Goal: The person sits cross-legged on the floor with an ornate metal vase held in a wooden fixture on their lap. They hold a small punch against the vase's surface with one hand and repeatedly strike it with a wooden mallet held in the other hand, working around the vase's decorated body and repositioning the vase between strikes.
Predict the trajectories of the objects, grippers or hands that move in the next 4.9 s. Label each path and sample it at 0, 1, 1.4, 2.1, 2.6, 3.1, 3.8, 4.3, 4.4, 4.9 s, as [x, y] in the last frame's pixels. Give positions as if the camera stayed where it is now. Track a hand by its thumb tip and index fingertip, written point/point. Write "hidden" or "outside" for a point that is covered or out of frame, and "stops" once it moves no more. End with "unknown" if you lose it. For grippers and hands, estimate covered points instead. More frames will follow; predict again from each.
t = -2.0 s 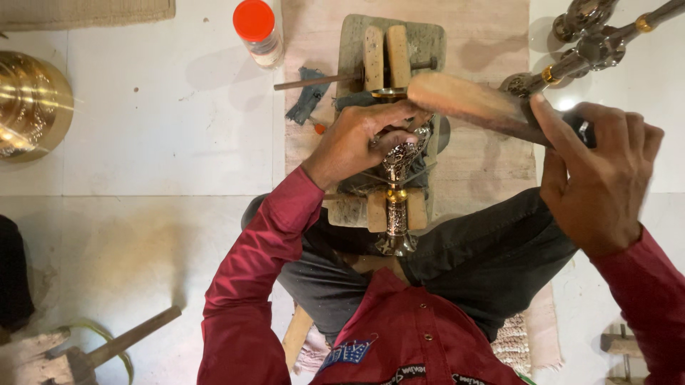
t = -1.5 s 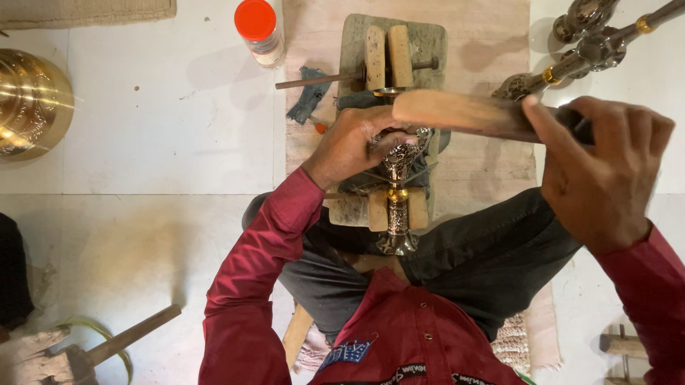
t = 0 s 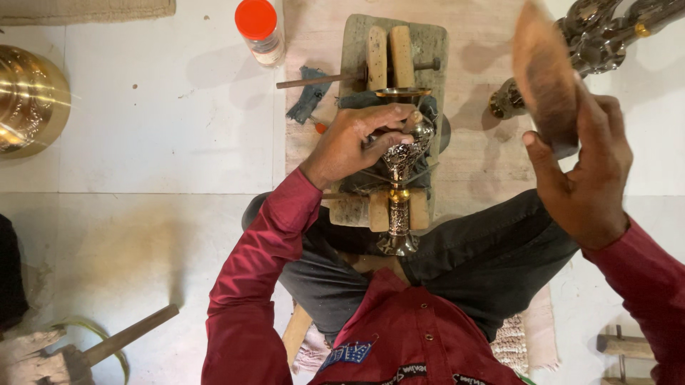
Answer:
flat wooden mallet stick: [546, 83] [532, 80] [466, 116] [464, 108] [468, 104] [502, 107] [465, 165] [551, 102] [522, 117] [477, 149]
small metal punch: [414, 120] [412, 121] hidden hidden hidden [378, 99] [452, 102] [452, 102] [453, 101] [445, 102]
left hand: [407, 140]/[415, 109] [403, 142]/[411, 113] [403, 140]/[408, 121] [402, 141]/[407, 121] [397, 138]/[402, 110] [396, 109]/[390, 69] [448, 127]/[475, 84] [444, 126]/[466, 95] [449, 126]/[472, 85] [442, 125]/[467, 94]
right hand: [535, 136]/[565, 78] [533, 130]/[557, 76] [519, 137]/[512, 100] [528, 136]/[515, 96] [523, 140]/[508, 102] [520, 159]/[538, 107] [478, 198]/[486, 161] [526, 159]/[544, 116] [532, 154]/[554, 107] [498, 185]/[501, 142]

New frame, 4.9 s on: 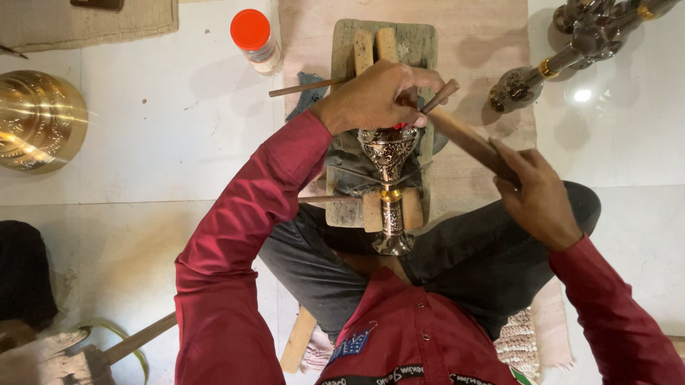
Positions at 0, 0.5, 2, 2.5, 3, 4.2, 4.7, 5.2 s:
flat wooden mallet stick: [475, 145] [554, 101] [501, 89] [475, 146] [488, 129] [507, 80] [517, 72] [563, 59]
small metal punch: [436, 101] [439, 101] [415, 99] [423, 93] stops
left hand: [434, 123]/[457, 92] [436, 124]/[459, 83] [413, 126]/[434, 91] [429, 113]/[446, 76] [421, 117]/[426, 80] [419, 118]/[423, 80] [425, 117]/[433, 80] [426, 115]/[435, 73]
right hand: [498, 181]/[498, 138] [525, 149]/[544, 100] [541, 129]/[549, 79] [497, 179]/[496, 135] [526, 154]/[514, 118] [545, 107]/[548, 57] [544, 109]/[553, 59] [540, 111]/[558, 61]

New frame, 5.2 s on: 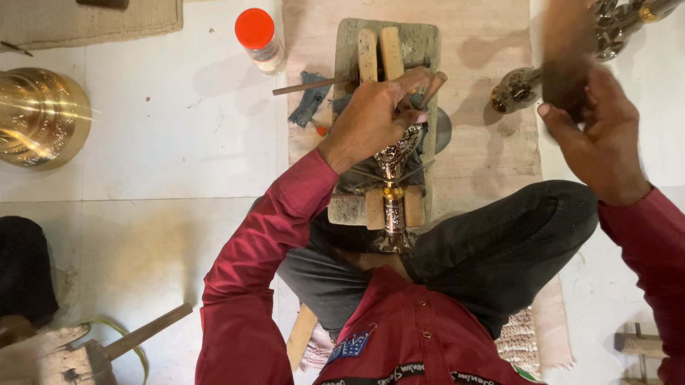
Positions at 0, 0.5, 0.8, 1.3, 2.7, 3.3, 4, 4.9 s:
flat wooden mallet stick: [565, 59] [503, 95] [543, 63] [540, 75] [502, 83] [549, 52] [542, 52] [528, 63]
small metal punch: [430, 92] [425, 92] [425, 92] [427, 95] [431, 95] [412, 92] [414, 95] [419, 96]
left hand: [428, 114]/[437, 72] [421, 116]/[428, 75] [423, 115]/[433, 69] [419, 119]/[437, 77] [429, 118]/[445, 82] [417, 116]/[419, 73] [422, 115]/[432, 69] [419, 117]/[434, 86]
right hand: [542, 110]/[561, 61] [525, 131]/[526, 83] [539, 110]/[552, 52] [543, 116]/[544, 74] [540, 115]/[537, 82] [537, 88]/[547, 27] [539, 92]/[542, 44] [533, 94]/[527, 59]

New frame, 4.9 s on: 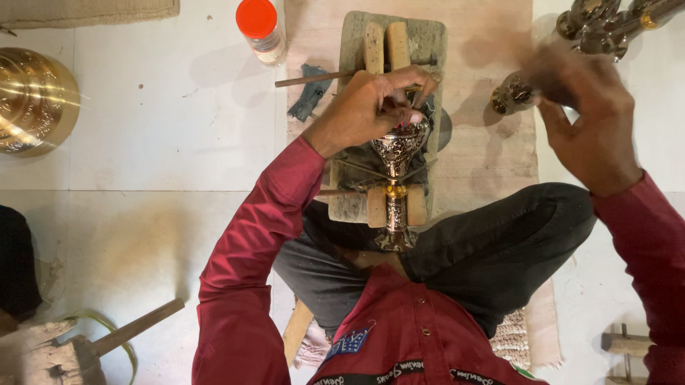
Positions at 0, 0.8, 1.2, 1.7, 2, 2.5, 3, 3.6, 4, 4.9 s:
flat wooden mallet stick: [535, 64] [498, 77] [477, 92] [546, 34] [490, 64] [496, 56] [538, 46] [497, 64] [488, 73] [409, 219]
small metal punch: [424, 93] [423, 91] [407, 90] [408, 91] [408, 93] [412, 92] [411, 96] [413, 96] [412, 96] [371, 181]
left hand: [423, 115]/[440, 84] [422, 115]/[442, 74] [414, 112]/[416, 69] [417, 113]/[420, 72] [419, 111]/[413, 59] [413, 119]/[423, 81] [412, 120]/[423, 77] [413, 116]/[424, 71] [411, 114]/[426, 78] [377, 177]/[376, 165]
right hand: [537, 96]/[535, 61] [538, 108]/[533, 67] [513, 120]/[502, 81] [533, 77]/[547, 14] [537, 83]/[532, 32] [540, 83]/[541, 33] [533, 89]/[547, 30] [546, 82]/[544, 41] [538, 99]/[534, 58] [401, 237]/[417, 220]

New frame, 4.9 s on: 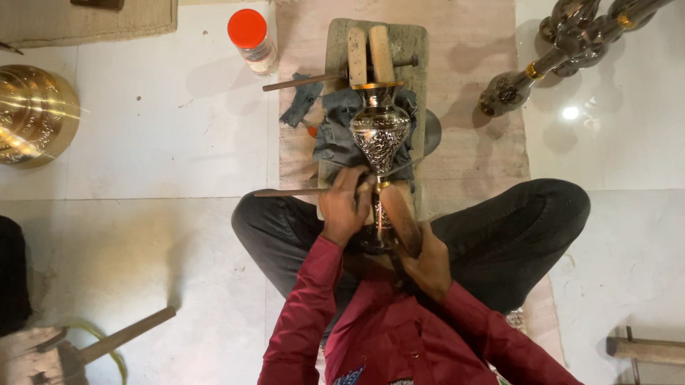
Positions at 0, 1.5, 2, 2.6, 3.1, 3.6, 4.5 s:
flat wooden mallet stick: [401, 221] [392, 268] [386, 264] [391, 281] [420, 197] [371, 114] [564, 167]
small metal punch: [362, 184] [362, 148] [361, 143] [359, 137] [368, 197] [366, 208] [364, 162]
engraved metal vase with gold bands: [381, 163] [388, 181] [386, 182] [386, 186] [386, 149] [390, 136] [468, 193]
left hand: [368, 180]/[366, 168] [355, 149]/[364, 131] [363, 149]/[375, 138] [371, 139]/[382, 119] [372, 200]/[370, 186] [370, 209]/[366, 203] [376, 160]/[367, 156]
right hand: [394, 240]/[410, 222] [417, 274]/[404, 256] [410, 271]/[398, 251] [418, 281]/[409, 268] [411, 220]/[425, 210] [367, 152]/[409, 123] [474, 212]/[465, 183]

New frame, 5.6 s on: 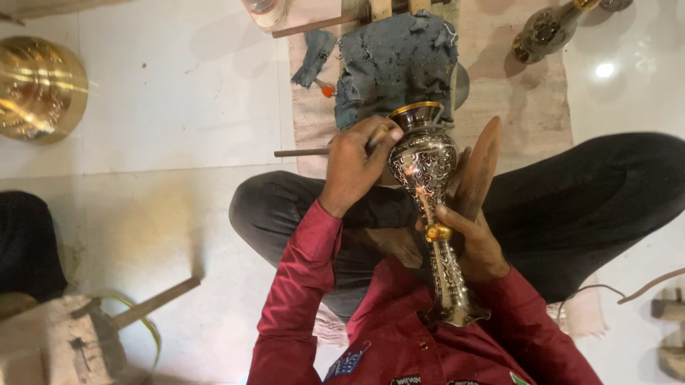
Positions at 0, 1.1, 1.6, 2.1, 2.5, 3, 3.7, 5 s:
flat wooden mallet stick: [473, 182] [464, 172] [489, 171] [500, 154] [449, 207] [444, 216] [476, 179] [498, 195]
small metal punch: [377, 138] [338, 190] [361, 95] [449, 84] [430, 63] [408, 68] [454, 117] [456, 141]
engraved metal vase with gold bands: [430, 203] [429, 203] [419, 215] [419, 215] [411, 209] [405, 221] [398, 223] [398, 223]
left hand: [397, 133]/[394, 130] [349, 195]/[343, 179] [377, 101]/[366, 98] [448, 103]/[457, 71] [432, 84]/[428, 65] [410, 95]/[405, 74] [440, 126]/[465, 105] [433, 135]/[464, 138]
right hand: [442, 208]/[430, 197] [440, 206]/[424, 195] [471, 183]/[464, 173] [482, 194]/[489, 175] [424, 254]/[424, 230] [416, 266]/[423, 235] [467, 215]/[469, 191] [478, 222]/[511, 184]

